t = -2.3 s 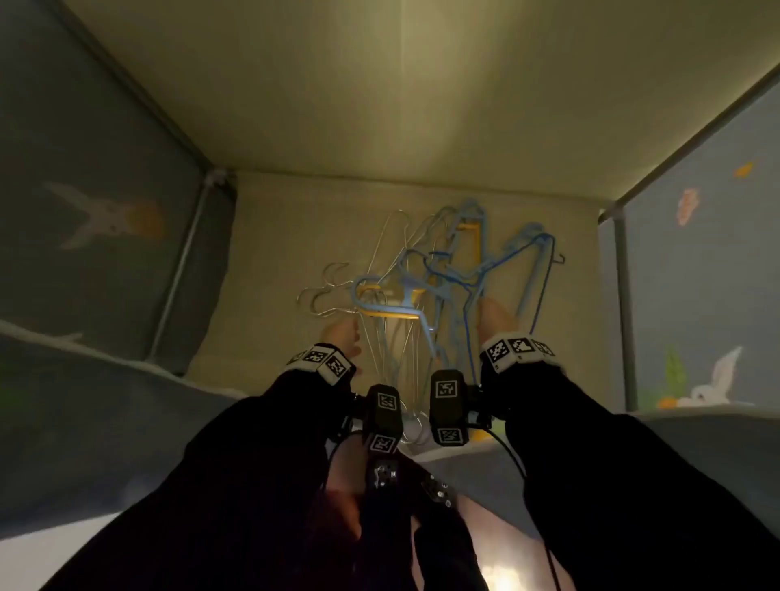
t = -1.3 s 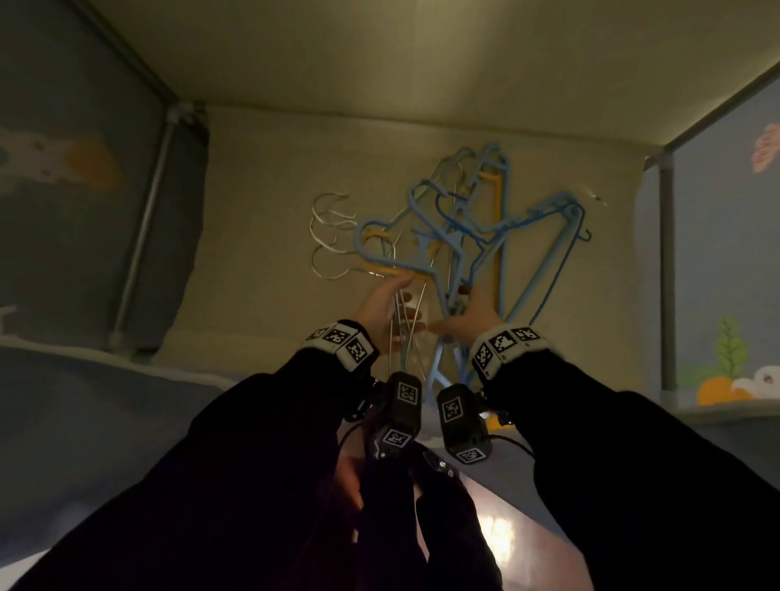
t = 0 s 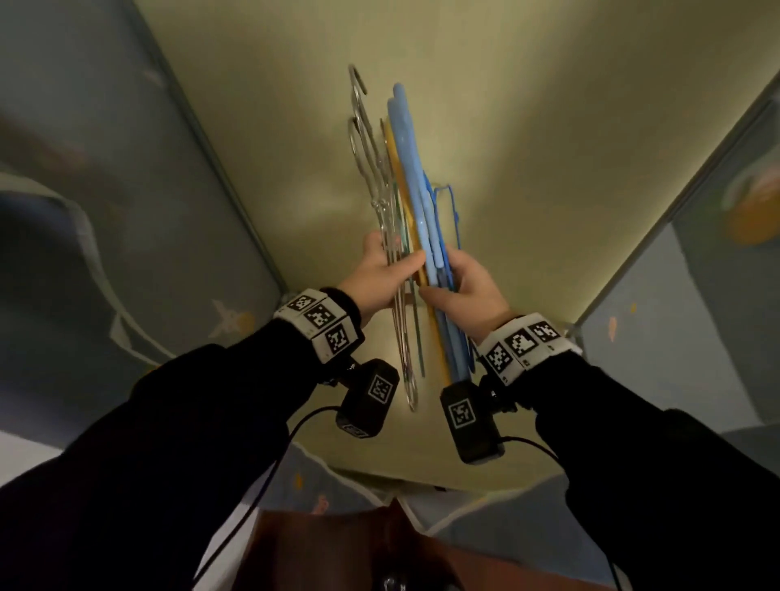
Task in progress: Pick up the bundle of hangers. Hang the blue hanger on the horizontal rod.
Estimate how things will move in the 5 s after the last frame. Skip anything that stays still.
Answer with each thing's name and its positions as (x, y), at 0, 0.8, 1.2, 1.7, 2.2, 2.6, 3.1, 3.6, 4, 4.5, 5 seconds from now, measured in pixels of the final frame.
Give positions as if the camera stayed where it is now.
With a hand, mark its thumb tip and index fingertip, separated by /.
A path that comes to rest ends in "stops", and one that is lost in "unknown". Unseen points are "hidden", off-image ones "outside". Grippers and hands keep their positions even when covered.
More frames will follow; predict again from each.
bundle of hangers: (412, 238) (425, 158) (419, 155) (425, 58) outside outside outside outside outside outside outside
dark blue wire hanger: (448, 250) (484, 158) (485, 201) (577, 97) hidden hidden hidden hidden hidden hidden hidden
yellow plastic hanger: (414, 244) (435, 193) (427, 174) (435, 74) outside outside outside outside outside outside outside
left hand: (420, 249)/(400, 242) (473, 179)/(429, 159) (466, 166)/(435, 145) (515, 71)/(448, 35) outside outside outside unknown
right hand: (422, 289)/(416, 253) (445, 216)/(444, 185) (468, 197)/(464, 177) (529, 143)/(500, 119) outside unknown

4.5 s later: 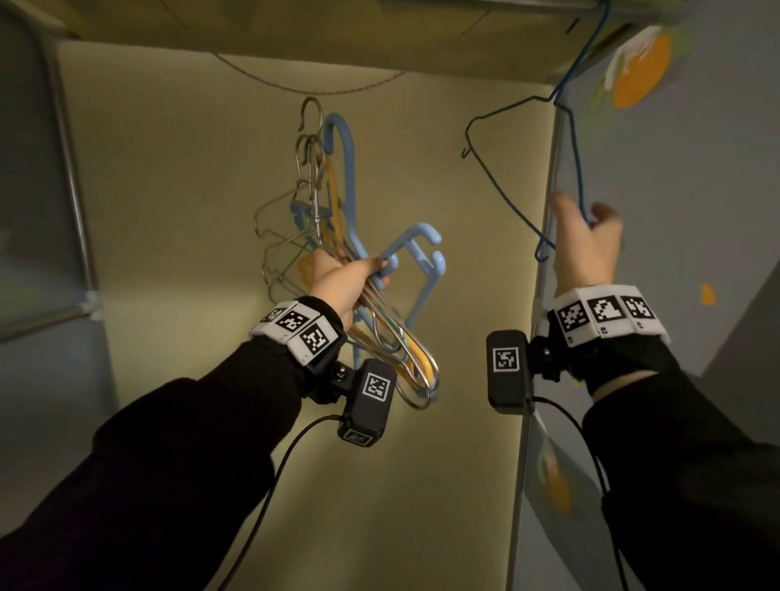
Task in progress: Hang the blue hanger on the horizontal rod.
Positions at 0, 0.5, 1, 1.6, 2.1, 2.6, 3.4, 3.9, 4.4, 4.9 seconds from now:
bundle of hangers: (347, 262) (330, 297) (305, 327) (311, 307) (298, 264) (301, 245) (306, 274) (291, 332) (275, 346) (267, 345)
dark blue wire hanger: (536, 152) (750, 124) stops
light blue plastic hanger: (405, 262) (375, 336) (378, 364) (412, 267) (466, 160) (456, 143) (474, 172) (503, 155) stops
light blue plastic hanger: hidden hidden (317, 298) (319, 306) (307, 268) (308, 241) (312, 271) (311, 331) (302, 367) (364, 282)
yellow plastic hanger: (363, 280) (332, 290) (309, 307) (324, 321) (310, 278) (317, 260) (318, 287) (315, 347) (302, 371) (296, 354)
left hand: (388, 258)/(358, 252) (364, 317)/(340, 289) (347, 336)/(313, 319) (333, 293)/(317, 296) (319, 247)/(302, 251) (322, 221)/(305, 229) (322, 260)/(309, 265) (317, 307)/(296, 317) (298, 326)/(279, 340) (283, 326)/(264, 327)
right hand: (554, 193)/(581, 203) (360, 307)/(351, 331) (403, 358)/(388, 350) (490, 280)/(470, 250) (528, 177)/(521, 146) (510, 155)/(505, 130) (609, 227)/(536, 232) (340, 362)/(335, 376) (338, 386)/(327, 398) (416, 303)/(402, 297)

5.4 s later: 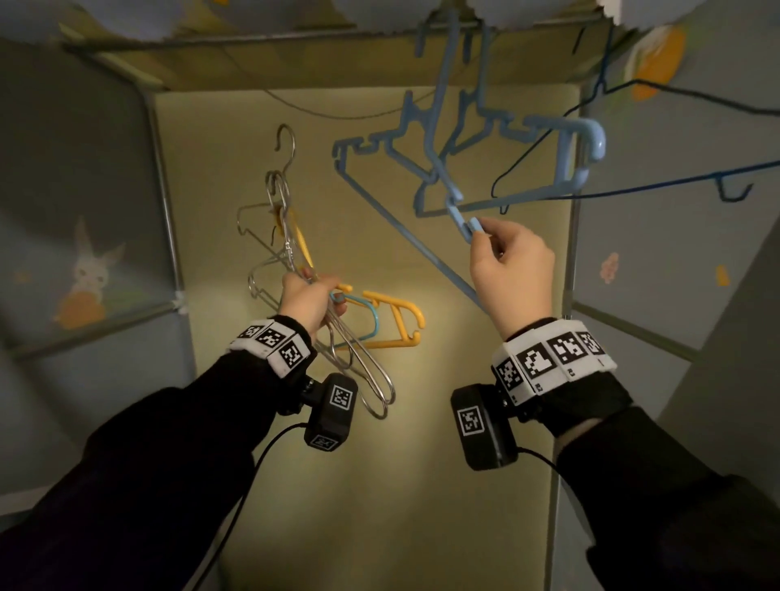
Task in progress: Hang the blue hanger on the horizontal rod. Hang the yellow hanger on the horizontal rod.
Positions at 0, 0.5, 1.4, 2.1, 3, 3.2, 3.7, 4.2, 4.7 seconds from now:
bundle of hangers: (323, 290) (305, 271) (309, 285) (292, 304) (254, 313) (259, 301) (252, 263) (255, 264) (249, 276)
light blue plastic hanger: (420, 189) (427, 142) (404, 169) (453, 160) stops
yellow plastic hanger: (347, 302) (334, 286) (336, 301) (314, 323) (324, 246) (338, 197) (341, 158) (342, 167) (330, 177)
thin teal wire hanger: (351, 311) (341, 295) (340, 309) (325, 331) (284, 332) (290, 323) (285, 285) (285, 289) (279, 297)
left hand: (334, 275)/(317, 272) (320, 252)/(303, 251) (325, 269)/(312, 267) (307, 287)/(288, 287) (271, 296)/(254, 295) (279, 287)/(261, 286) (271, 252)/(257, 248) (271, 255)/(259, 253) (263, 268)/(256, 262)
right hand: (480, 228)/(467, 215) (463, 174)/(449, 170) (451, 183)/(439, 197) (336, 298)/(335, 287) (380, 251)/(365, 241) (393, 203)/(382, 197) (402, 155)/(387, 180) (392, 156)/(382, 180) (394, 217)/(419, 215)

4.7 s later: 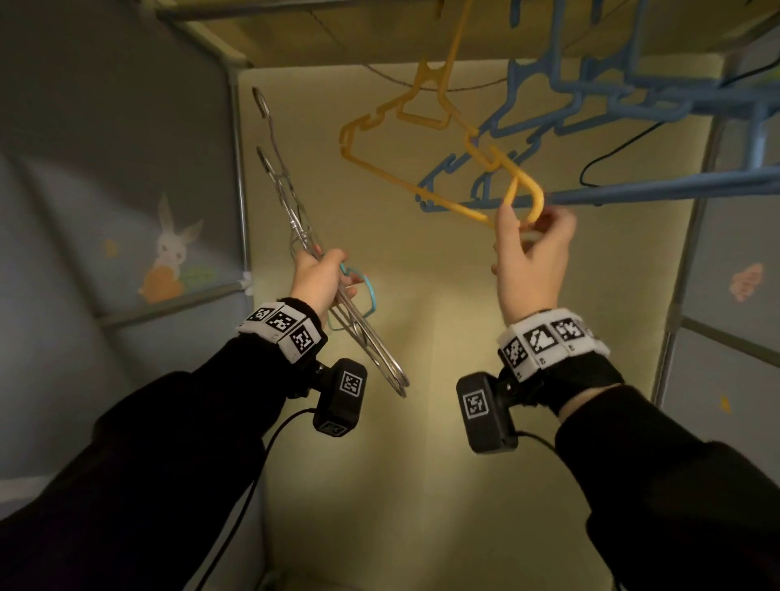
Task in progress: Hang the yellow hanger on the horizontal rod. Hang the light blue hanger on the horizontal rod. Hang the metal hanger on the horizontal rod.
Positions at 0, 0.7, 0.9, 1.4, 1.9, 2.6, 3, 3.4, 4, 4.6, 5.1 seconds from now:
bundle of hangers: (324, 262) (333, 272) (308, 276) (261, 278) (268, 236) (305, 239) (297, 244) (298, 252) (304, 284) (270, 292) (277, 259)
yellow plastic hanger: (441, 152) (476, 133) stops
thin teal wire hanger: (351, 286) (375, 312) (376, 290) (350, 218) (366, 137) (375, 135) (367, 133) (431, 124) stops
silver metal hanger: hidden hidden hidden hidden hidden hidden hidden hidden hidden (307, 119) (340, 117)
left hand: (340, 254)/(332, 248) (354, 264)/(340, 263) (329, 263)/(314, 259) (274, 276)/(269, 268) (278, 216)/(274, 219) (315, 215)/(304, 223) (305, 216)/(301, 223) (314, 232)/(299, 239) (328, 252)/(313, 261) (274, 248)/(279, 259) (271, 214)/(282, 222)
right hand: (505, 204)/(529, 203) (385, 322)/(377, 323) (404, 306)/(392, 312) (391, 232)/(390, 252) (414, 171)/(408, 185) (431, 162)/(425, 185) (414, 194)/(421, 209) (312, 303)/(317, 325) (330, 296)/(343, 336) (401, 201)/(393, 250) (427, 177)/(420, 212)

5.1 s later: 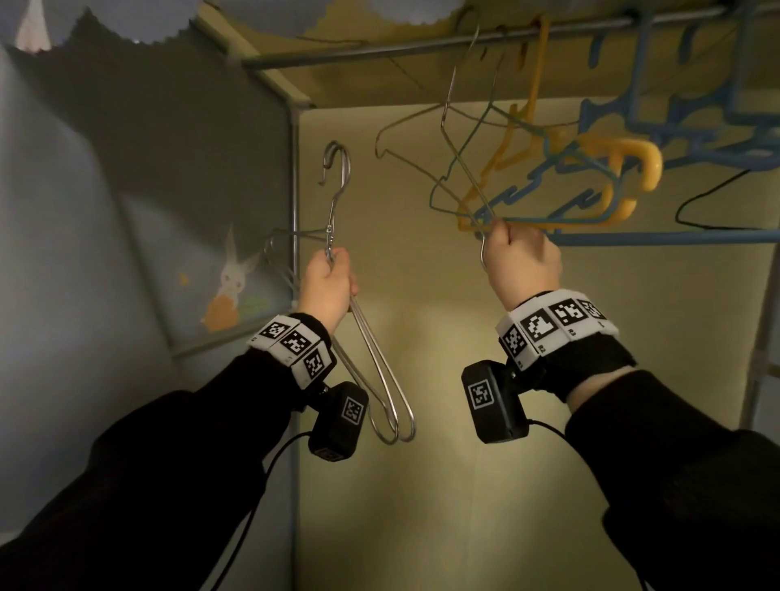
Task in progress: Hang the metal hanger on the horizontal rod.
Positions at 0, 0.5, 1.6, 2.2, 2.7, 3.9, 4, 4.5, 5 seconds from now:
bundle of hangers: (341, 292) (361, 298) hidden hidden hidden hidden hidden hidden hidden
silver metal hanger: (439, 158) (434, 180) (485, 173) stops
silver metal hanger: hidden hidden (399, 224) (381, 175) (395, 181) (372, 196) (370, 198) (422, 185) (422, 185)
silver metal hanger: hidden hidden (331, 316) (322, 306) (319, 302) (340, 308) (344, 310) (353, 308) (370, 217)
left hand: (340, 248)/(347, 255) (357, 252)/(373, 256) (318, 261)/(330, 243) (310, 234)/(327, 229) (305, 252)/(319, 231) (328, 260)/(336, 242) (335, 263)/(343, 245) (338, 260)/(343, 243) (334, 240)/(333, 229)
right hand: (506, 215)/(493, 248) (497, 250)/(501, 265) (422, 256)/(405, 275) (409, 218)/(394, 229) (426, 217)/(411, 230) (416, 227)/(425, 252) (408, 262)/(421, 284) (383, 352)/(380, 376) (392, 271)/(386, 299)

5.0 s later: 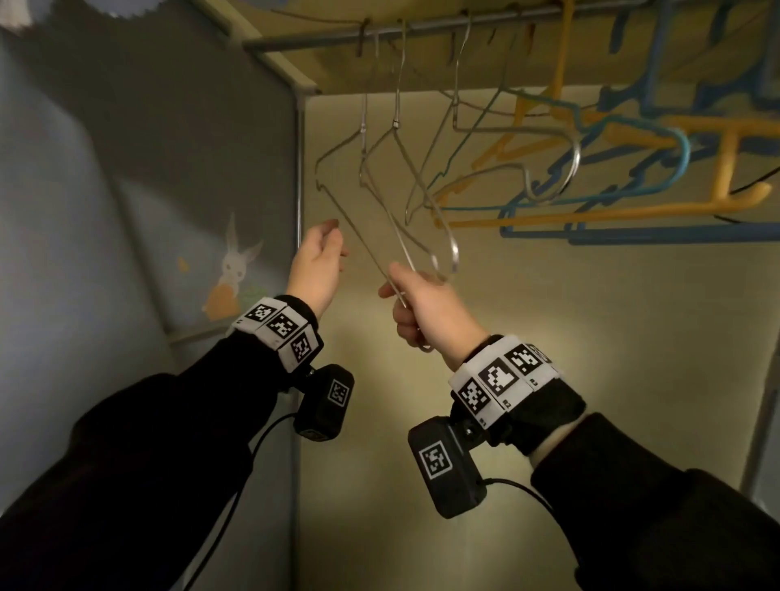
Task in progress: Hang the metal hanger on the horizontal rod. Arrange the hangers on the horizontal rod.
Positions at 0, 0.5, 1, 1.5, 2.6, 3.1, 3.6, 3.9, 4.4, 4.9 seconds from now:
light blue plastic hanger: (713, 177) (713, 177) (713, 177) (713, 177) outside outside outside outside outside outside
light blue plastic hanger: (652, 171) (652, 171) (652, 171) (652, 171) outside outside outside outside outside outside
yellow plastic hanger: (591, 171) (591, 171) (591, 171) (591, 171) outside (755, 172) outside outside outside outside
thin teal wire hanger: (542, 152) (542, 152) (542, 152) (542, 152) outside outside outside outside outside outside
silver metal hanger: (487, 165) (487, 165) (487, 165) (487, 165) outside outside outside outside outside outside
silver metal hanger: (408, 189) (408, 189) (408, 189) (408, 189) outside outside outside outside outside outside
silver metal hanger: (368, 207) (373, 176) (359, 175) (366, 182) (717, 163) (661, 179) outside outside outside outside
left hand: (333, 231)/(333, 219) (316, 229)/(317, 223) (298, 224)/(298, 218) (388, 149)/(345, 142) (747, 125)/(692, 91) (698, 143)/(616, 114) outside outside outside outside
right hand: (389, 264)/(383, 293) (374, 205)/(365, 232) (376, 208)/(367, 240) (394, 246)/(405, 268) (685, 197)/(614, 231) (717, 207)/(656, 222) outside/(746, 219) outside outside outside

